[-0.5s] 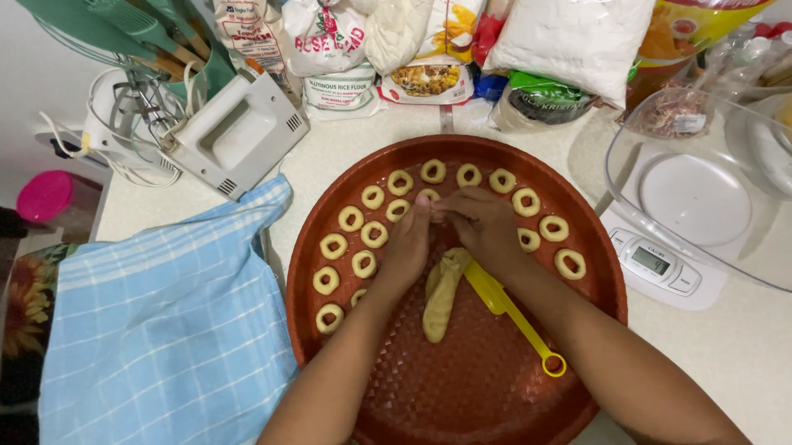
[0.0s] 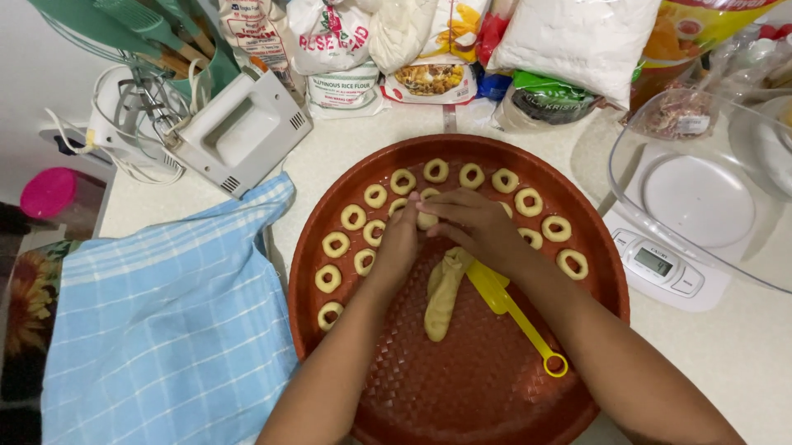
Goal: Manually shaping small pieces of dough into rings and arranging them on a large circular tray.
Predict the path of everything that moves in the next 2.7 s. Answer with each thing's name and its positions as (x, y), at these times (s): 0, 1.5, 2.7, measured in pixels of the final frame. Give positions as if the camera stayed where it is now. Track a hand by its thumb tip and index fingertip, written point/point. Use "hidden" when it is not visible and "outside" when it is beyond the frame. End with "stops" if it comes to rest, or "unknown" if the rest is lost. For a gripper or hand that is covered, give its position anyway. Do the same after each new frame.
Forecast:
small dough ball: (427, 219) (428, 214) (459, 192)
left hand: (416, 193)/(446, 218) (418, 197)/(438, 228) (421, 193)/(438, 235)
right hand: (427, 228)/(419, 208) (429, 225)/(423, 202) (442, 199)/(444, 174)

